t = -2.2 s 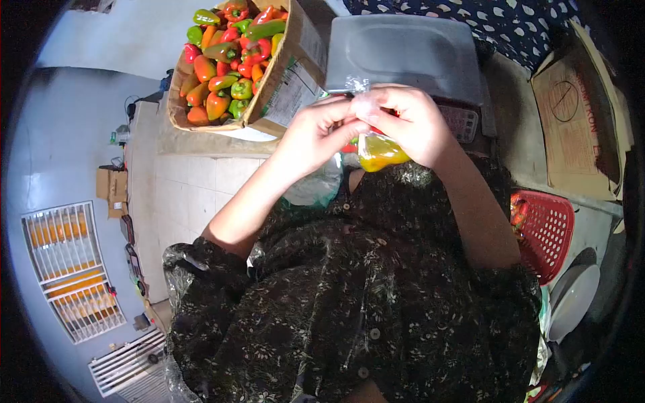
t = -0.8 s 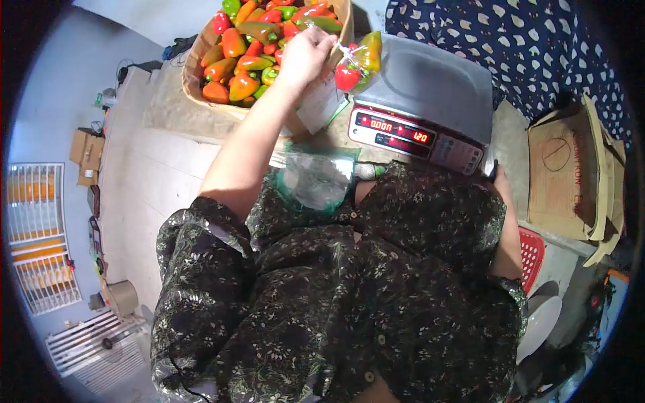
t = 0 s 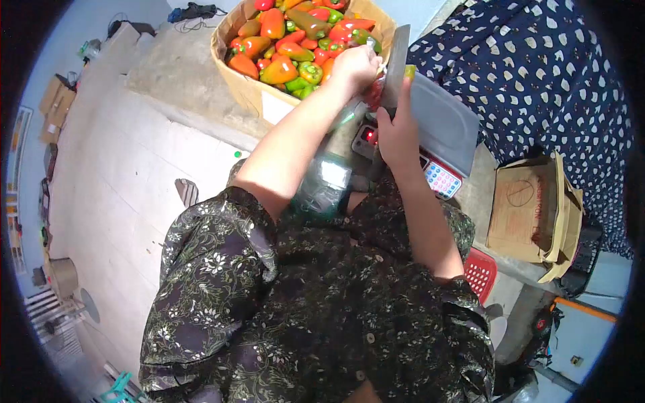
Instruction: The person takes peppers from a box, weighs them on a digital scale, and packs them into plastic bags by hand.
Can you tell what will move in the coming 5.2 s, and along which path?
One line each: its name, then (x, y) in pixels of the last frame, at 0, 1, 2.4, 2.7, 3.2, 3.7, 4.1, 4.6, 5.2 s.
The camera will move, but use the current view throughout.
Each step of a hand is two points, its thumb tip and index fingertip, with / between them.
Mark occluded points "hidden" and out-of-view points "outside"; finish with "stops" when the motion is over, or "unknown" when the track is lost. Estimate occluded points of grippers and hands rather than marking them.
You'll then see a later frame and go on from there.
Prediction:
tied clear bag of peppers: (377, 93) (375, 93) (407, 160) (398, 230) (489, 237) (456, 269) (450, 269) stops
kitchen knife: (392, 89) (382, 63) (464, 185) stops
left hand: (380, 60)/(370, 64) (372, 62)/(367, 68) (441, 128)/(430, 139) (430, 169)/(425, 181) (389, 127)/(365, 154) (427, 178)/(425, 164) (444, 226)/(438, 192) (405, 275)/(434, 262) (414, 232)/(430, 218)
right hand: (383, 109)/(411, 79) (378, 76)/(389, 56) (456, 169)/(464, 146) (442, 204)/(431, 204) (508, 250)/(503, 252) (471, 281)/(469, 283) (493, 269)/(489, 267) (475, 254)/(471, 243) (564, 235)/(570, 232)

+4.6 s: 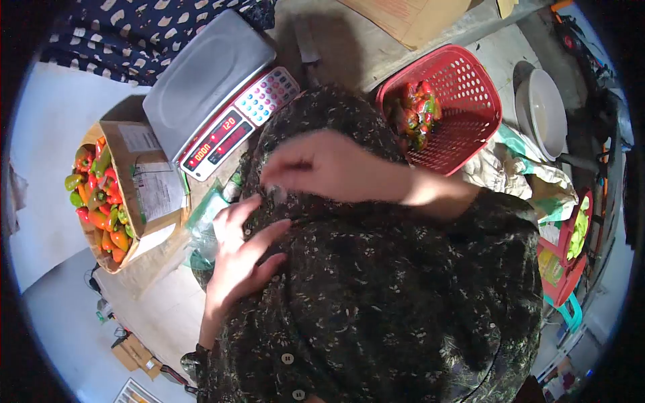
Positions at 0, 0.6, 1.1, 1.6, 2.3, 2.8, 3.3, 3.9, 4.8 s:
left hand: (277, 256)/(277, 221) (226, 230)/(217, 205) unknown
right hand: (274, 176)/(264, 167) outside (310, 182)/(287, 168) (299, 182)/(284, 173) (295, 180)/(280, 172) (245, 195)/(243, 187) (244, 206)/(240, 195) (232, 209)/(235, 204) (267, 214)/(265, 205)

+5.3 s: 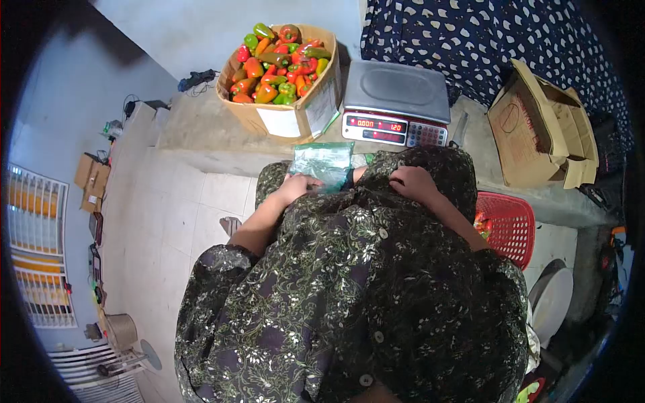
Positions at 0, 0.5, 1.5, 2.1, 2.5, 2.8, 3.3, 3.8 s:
empty clear plastic bag: hidden hidden (329, 158) (375, 125) (340, 104) (350, 108) (389, 128) (378, 149)
green-edged pack of plastic bags: (322, 166) (322, 167) (325, 143) (344, 150) (375, 145) stops
left hand: (316, 194)/(319, 186) (312, 183)/(310, 181) (324, 154)/(324, 157) (333, 161)/(333, 161) (294, 95)/(297, 96) (325, 87)/(324, 85) (369, 111)/(363, 113) (392, 121)/(390, 110)
right hand: (393, 185)/(395, 181) (393, 184)/(394, 181) (336, 170)/(336, 158) (410, 98)/(397, 101) (426, 101)/(413, 103) (405, 103)/(407, 91) (401, 110)/(395, 114) (388, 122)/(380, 128)

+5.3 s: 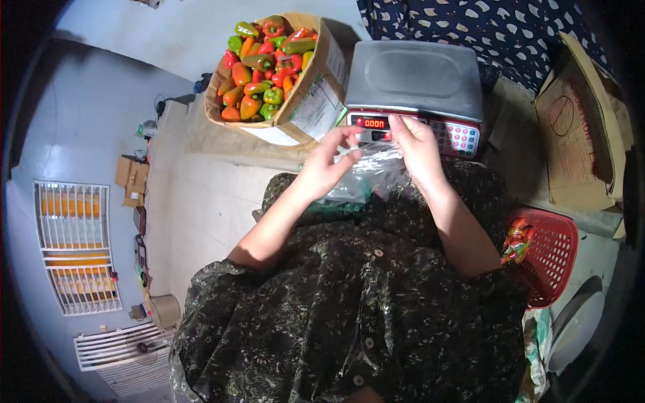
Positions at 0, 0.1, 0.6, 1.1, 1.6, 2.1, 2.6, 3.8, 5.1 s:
empty clear plastic bag: (378, 166) (379, 171) (379, 163) (370, 137) (355, 161) (351, 143) (349, 164) (358, 143) (327, 163)
left hand: (359, 154)/(359, 131) (371, 168)/(376, 149) (366, 150)/(356, 157) (352, 145)/(352, 154) (363, 157)/(354, 170) (334, 135)/(328, 141) (339, 147)/(336, 130) (330, 140)/(334, 128) (204, 173)/(202, 141)
right hand: (392, 118)/(386, 137) (383, 125)/(381, 143) (389, 123)/(399, 118) (361, 152)/(378, 156) (358, 152)/(358, 157) (387, 129)/(373, 129) (369, 152)/(371, 161) (392, 123)/(396, 120) (372, 165)/(358, 162)

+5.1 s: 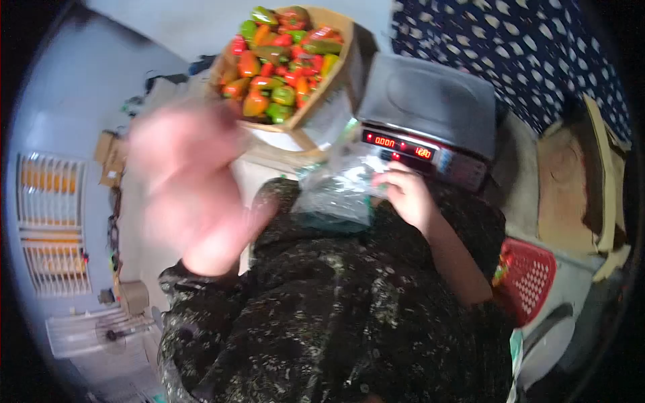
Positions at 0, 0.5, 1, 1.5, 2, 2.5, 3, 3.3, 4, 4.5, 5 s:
empty clear plastic bag: (343, 181) (345, 197) (343, 199) (339, 197) (330, 193) stops
light green pepper: (248, 30) (248, 30) (248, 30) (248, 30) (248, 30) (248, 30) (248, 30) (259, 26) (294, 16) (320, 27) (320, 27)
left hand: (252, 219)/(254, 176) (213, 348)/(208, 356) (211, 308)/(197, 315) (196, 277)/(163, 286) (120, 269)/(84, 292) (275, 64)/(280, 42) (271, 38)/(274, 32) (262, 12)/(242, 14) (299, 23)/(292, 6) (318, 46)/(316, 39) (324, 58)/(319, 51)
right hand: (389, 190)/(376, 186) (379, 206)/(371, 202) (376, 207)/(369, 201) (374, 204)/(368, 201) (369, 207)/(361, 200) (363, 212)/(356, 201) (363, 221)/(352, 211) (365, 220)/(356, 211) (364, 220)/(356, 212) stops

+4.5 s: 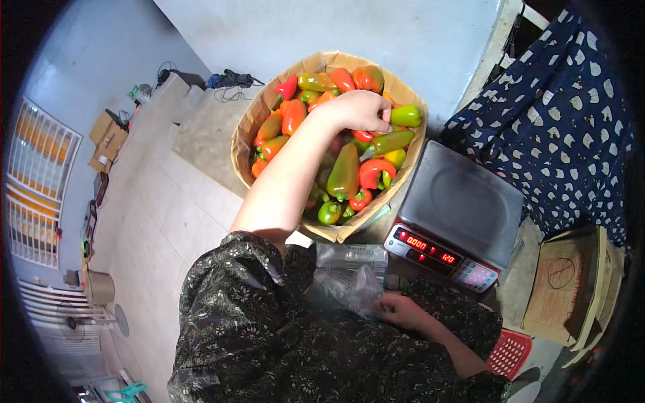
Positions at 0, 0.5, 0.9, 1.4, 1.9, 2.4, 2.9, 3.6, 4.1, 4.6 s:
empty clear plastic bag: (349, 289) (347, 289) (349, 288) (350, 288) (358, 292) (370, 300) (384, 286) (377, 249) stops
light green pepper: (405, 116) (405, 116) (405, 116) (451, 161) (488, 206) (469, 216) stops
long dark green pepper: (391, 142) (402, 142) (354, 67) (412, 115) (497, 183) (470, 192) (460, 197) stops
left hand: (392, 136)/(387, 121) (398, 158)/(387, 138) (364, 80)/(368, 78) (412, 129)/(419, 105) (502, 209)/(500, 177) (478, 215)/(474, 179) (387, 302)/(390, 295) (364, 243)/(363, 239) stops
right hand: (380, 317)/(373, 306) (379, 316)/(373, 306) (381, 314)/(377, 305) (382, 316)/(374, 306) (378, 324)/(372, 315) (380, 326)/(372, 317) (397, 301)/(391, 291) (327, 149)/(326, 145) (269, 163)/(255, 152) (318, 119)/(336, 116)

